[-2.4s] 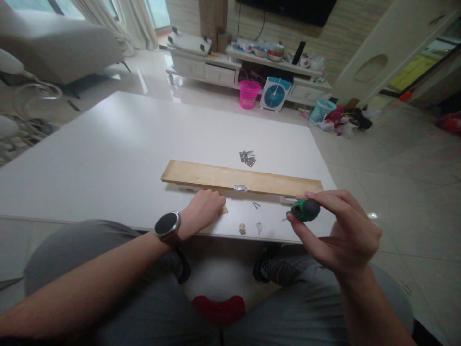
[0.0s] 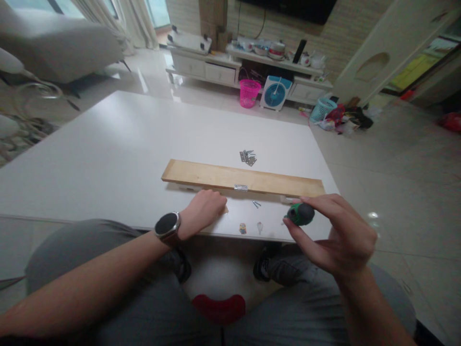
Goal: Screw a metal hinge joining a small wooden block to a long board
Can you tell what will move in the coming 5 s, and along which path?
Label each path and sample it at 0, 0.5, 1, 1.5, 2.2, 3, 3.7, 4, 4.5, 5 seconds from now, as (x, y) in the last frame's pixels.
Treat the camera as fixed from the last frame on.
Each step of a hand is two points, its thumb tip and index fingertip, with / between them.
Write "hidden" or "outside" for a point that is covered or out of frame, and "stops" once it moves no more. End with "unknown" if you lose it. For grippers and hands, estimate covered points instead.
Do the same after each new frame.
green and black screwdriver: (299, 214) (298, 214) (299, 215) (299, 215) (298, 215) (298, 216) (294, 210) stops

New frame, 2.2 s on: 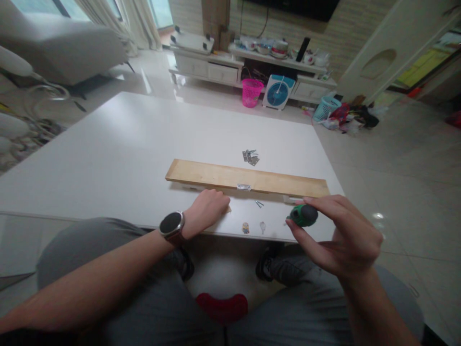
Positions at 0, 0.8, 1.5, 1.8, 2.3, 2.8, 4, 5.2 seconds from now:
green and black screwdriver: (302, 215) (301, 216) (297, 210) (296, 210) (294, 209) stops

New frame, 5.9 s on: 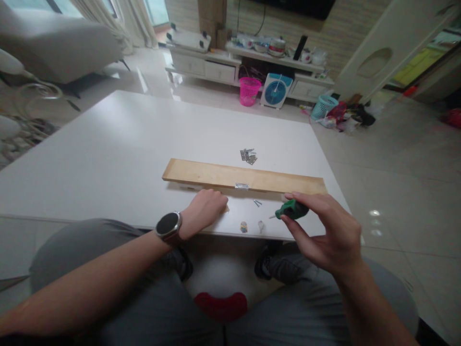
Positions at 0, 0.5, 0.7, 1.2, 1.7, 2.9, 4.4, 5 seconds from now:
green and black screwdriver: (290, 210) (290, 210) (289, 210) (288, 211) (289, 210) (280, 201) (286, 205) (284, 206)
small metal screw: (256, 204) (256, 204) (256, 204) (256, 204) (256, 204) (256, 204) (256, 217) (257, 219)
right hand: (285, 215)/(288, 197) (285, 215)/(287, 197) (284, 215)/(286, 198) (285, 216)/(287, 198) (285, 216)/(284, 197) (278, 205)/(279, 197) (285, 209)/(289, 193) (285, 209)/(287, 195)

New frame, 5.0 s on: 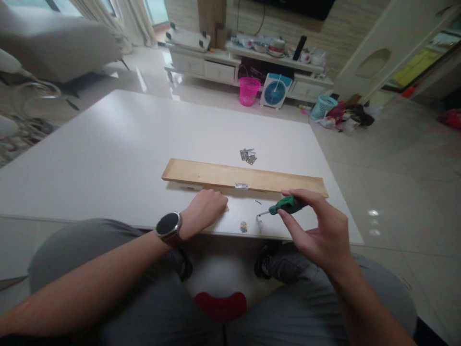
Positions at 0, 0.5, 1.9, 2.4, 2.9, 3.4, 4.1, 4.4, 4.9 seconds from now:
small metal screw: (256, 218) (255, 216) (245, 214) (243, 215) (245, 217) (251, 212) (259, 212) stops
left hand: (221, 206)/(219, 209) (219, 205)/(218, 209) (245, 216)/(247, 217) (245, 216)/(245, 218) (247, 217)/(246, 219) (228, 207)/(228, 208) (216, 213)/(219, 202) (217, 214)/(227, 202) (233, 209)/(236, 200)
right hand: (284, 208)/(287, 195) (284, 209)/(287, 193) (288, 217)/(310, 196) (283, 218)/(303, 194) (278, 214)/(300, 175) (278, 210)/(310, 184) (281, 216)/(312, 196) stops

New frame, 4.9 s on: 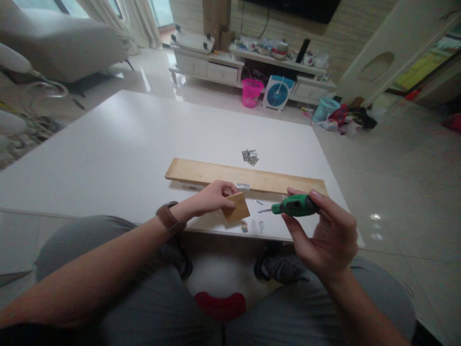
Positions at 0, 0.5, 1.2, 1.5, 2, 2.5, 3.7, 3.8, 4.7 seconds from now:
green and black screwdriver: (292, 206) (294, 205) (294, 204) (297, 202) (298, 202) (299, 202) stops
small wooden block: (236, 209) (242, 215) (244, 214) (245, 214) (247, 210) stops
left hand: (234, 208)/(237, 200) (244, 211)/(244, 197) (247, 209)/(244, 192) (245, 208)/(243, 193) (245, 204)/(247, 193) (245, 204)/(245, 192) (243, 205)/(235, 191) (245, 206)/(236, 191) (245, 204)/(241, 192)
right hand: (283, 217)/(316, 197) (283, 216)/(319, 197) (283, 215)/(319, 196) (286, 213)/(322, 193) (286, 212)/(325, 193) (287, 211)/(325, 191) (287, 212)/(325, 192) (287, 213)/(324, 192) (288, 212)/(329, 191)

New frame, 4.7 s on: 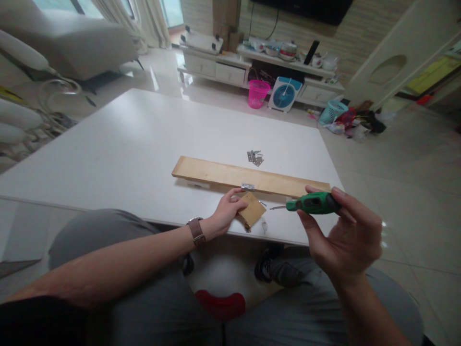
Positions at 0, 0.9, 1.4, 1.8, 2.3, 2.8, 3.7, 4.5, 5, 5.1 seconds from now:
green and black screwdriver: (308, 204) (309, 203) (308, 203) (307, 204) (306, 204) (309, 203) (286, 175) (278, 175) (275, 171) (276, 171)
small metal screw: (272, 209) (272, 208) (274, 209) (273, 209) (272, 209) (272, 208) (255, 192) stops
left hand: (249, 205)/(246, 192) (248, 197)/(245, 198) (250, 202)/(239, 187) (251, 200)/(244, 184) (249, 198)/(242, 188) (248, 196)/(241, 188) (247, 191)/(238, 188) stops
right hand: (294, 214)/(339, 194) (294, 213)/(339, 194) (295, 213)/(339, 194) (294, 213)/(339, 194) (293, 214)/(337, 194) (294, 212)/(341, 194) (279, 181)/(304, 154) (273, 182)/(292, 156) (272, 176)/(284, 149) (273, 175)/(285, 147)

